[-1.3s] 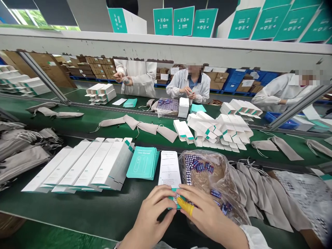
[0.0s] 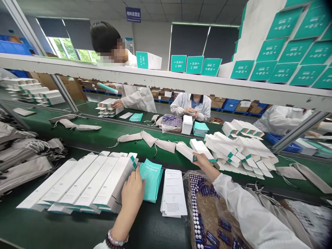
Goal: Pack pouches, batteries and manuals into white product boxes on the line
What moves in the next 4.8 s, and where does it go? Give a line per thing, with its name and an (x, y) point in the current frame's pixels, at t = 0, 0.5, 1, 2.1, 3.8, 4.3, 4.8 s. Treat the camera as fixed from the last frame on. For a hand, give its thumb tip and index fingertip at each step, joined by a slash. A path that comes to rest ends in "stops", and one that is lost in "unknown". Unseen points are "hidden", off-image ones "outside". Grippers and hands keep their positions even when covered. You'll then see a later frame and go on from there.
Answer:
white and teal product box: (200, 149) (218, 155) (275, 173) stops
teal user manual: (150, 178) (146, 196) (151, 212) (160, 204) hidden (209, 233) (182, 214)
white printed leaflet: (174, 192) (174, 192) (175, 191) (172, 205) hidden (199, 236) (194, 221)
grey drawstring pouch: (166, 145) (166, 145) (166, 145) (166, 145) outside (234, 224) (224, 221)
left hand: (143, 178)/(140, 168) (144, 197)/(143, 186) (149, 210)/(146, 201) (161, 197)/(168, 194) unknown

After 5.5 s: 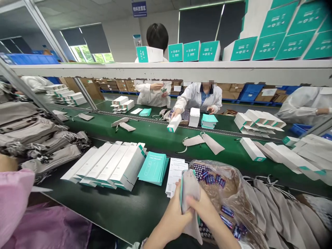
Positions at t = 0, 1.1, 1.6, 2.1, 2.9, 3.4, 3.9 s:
white and teal product box: hidden (98, 163) (178, 200) (181, 198) (183, 194) (177, 189) (177, 187)
teal user manual: (183, 195) (212, 176) (202, 171) (193, 175) (193, 178) (175, 184) (178, 183)
white printed leaflet: (184, 194) (191, 195) hidden hidden hidden hidden hidden
grey drawstring pouch: (191, 202) (212, 194) (206, 181) (202, 175) (204, 176) (184, 180) (188, 182)
left hand: (192, 205)/(180, 178) (115, 167)/(107, 156) (183, 208)/(182, 184) (188, 207)/(186, 185) (190, 197)/(184, 179) (184, 193)/(178, 178) unknown
right hand: (185, 192)/(186, 172) (211, 172)/(209, 166) (199, 171)/(200, 164) (189, 176)/(197, 160) (190, 180)/(198, 166) (175, 186)/(179, 172) (175, 192)/(181, 174)

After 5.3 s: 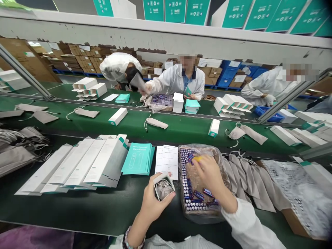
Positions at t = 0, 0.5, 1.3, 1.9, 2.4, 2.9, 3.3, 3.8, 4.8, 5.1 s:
white and teal product box: (164, 188) (162, 193) (166, 190) (174, 193) (174, 189) (172, 186) (205, 126) (228, 128) (288, 134) (288, 134)
pair of blue batteries: hidden (194, 161) (167, 194) hidden hidden hidden hidden hidden hidden hidden
teal user manual: (137, 158) (137, 158) (137, 158) (137, 158) (137, 158) (137, 158) (139, 158) (138, 157) (143, 174) (137, 180)
left hand: (172, 193)/(164, 176) (175, 194)/(165, 177) (160, 189)/(166, 174) (171, 199)/(170, 196) (168, 197)/(170, 195) (163, 201)/(171, 198) (141, 166)/(137, 155) (140, 157)/(127, 148) (139, 174)/(135, 166) (132, 182)/(130, 173)
right hand: (192, 164)/(191, 166) (197, 161)/(194, 161) (168, 189)/(164, 173) (176, 183)/(168, 181) (174, 195)/(167, 185) (174, 199)/(167, 192) (214, 130)/(220, 124) unknown

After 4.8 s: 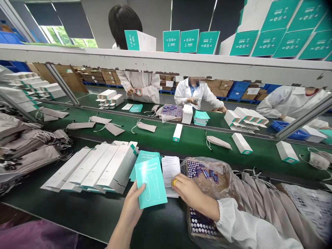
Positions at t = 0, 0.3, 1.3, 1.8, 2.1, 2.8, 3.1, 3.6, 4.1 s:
teal user manual: (150, 183) (144, 188) (153, 191) (158, 194) (161, 195) (170, 199) (157, 195) (175, 203) (167, 189)
white printed leaflet: (171, 173) (171, 174) (167, 193) (171, 199) (174, 204) (183, 219) (164, 216) (189, 223) (178, 196)
grey drawstring pouch: (219, 142) (219, 142) (219, 142) (237, 145) (238, 147) (204, 196) (202, 191) (204, 192) (185, 187)
left hand: (147, 182)/(143, 173) (140, 190)/(138, 179) (162, 187)/(160, 179) unknown
right hand: (172, 187)/(173, 192) (170, 189)/(173, 193) (195, 184)/(190, 179) (233, 145)/(235, 142) (229, 144)/(230, 141) (199, 183)/(197, 183) (203, 193)/(196, 182) (196, 182)/(193, 172) (181, 182)/(180, 177)

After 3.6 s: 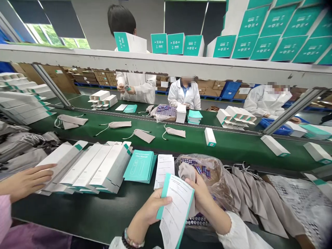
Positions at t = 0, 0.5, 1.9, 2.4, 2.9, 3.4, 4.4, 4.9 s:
white and teal product box: hidden hidden (80, 168) (88, 165) (162, 194) (165, 194) (157, 194) (157, 199)
teal user manual: (167, 197) (160, 184) (171, 187) (190, 168) (183, 172) (173, 169) (153, 192) hidden
white printed leaflet: (176, 211) (168, 189) (160, 212) (172, 187) hidden hidden hidden hidden
grey drawstring pouch: (189, 181) (172, 178) (167, 200) (182, 187) (185, 178) (178, 171) (153, 187) (155, 196)
left hand: (173, 198)/(177, 193) (168, 180)/(167, 172) (96, 154)/(82, 151) (106, 173)/(90, 163) (166, 202)/(162, 185) (168, 202)/(167, 183) (165, 194)/(159, 180) (166, 209)/(160, 188)
right hand: (186, 176)/(184, 167) (172, 177)/(172, 172) (173, 180)/(175, 170) (192, 162)/(191, 157) (180, 173)/(189, 163) (172, 167)/(179, 157) (166, 196)/(158, 189) (153, 219)/(154, 208)

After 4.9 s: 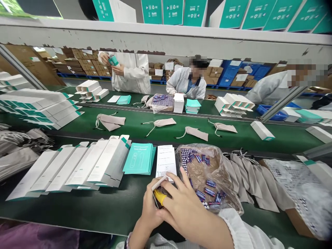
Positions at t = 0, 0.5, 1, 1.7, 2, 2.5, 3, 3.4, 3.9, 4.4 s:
white and teal product box: (160, 192) (165, 192) (168, 191) (167, 185) (172, 189) (170, 191) (168, 192) (175, 170) (177, 124) (181, 122)
grey drawstring pouch: (160, 194) (165, 193) (168, 189) (169, 184) hidden hidden hidden hidden hidden hidden
pair of blue batteries: hidden (199, 157) (167, 199) (171, 192) hidden hidden hidden hidden hidden hidden
teal user manual: (139, 158) (139, 158) (139, 158) (139, 158) (139, 158) (139, 158) (139, 158) (139, 158) (142, 158) (129, 176)
left hand: (170, 200)/(162, 181) (173, 197)/(165, 180) (178, 197)/(170, 180) (167, 190)/(168, 178) (169, 200)/(169, 197) (170, 198)/(170, 196) (167, 206)/(170, 206) (140, 174)/(141, 164) (140, 156)/(134, 148) (127, 175)/(126, 169)
right hand: (157, 212)/(158, 201) (197, 157)/(199, 156) (175, 197)/(169, 195) (175, 185)/(168, 172) (174, 186)/(171, 180) (175, 199)/(169, 188) (176, 205)/(169, 189) (184, 163)/(184, 155) (177, 125)/(178, 125) (164, 182)/(161, 163)

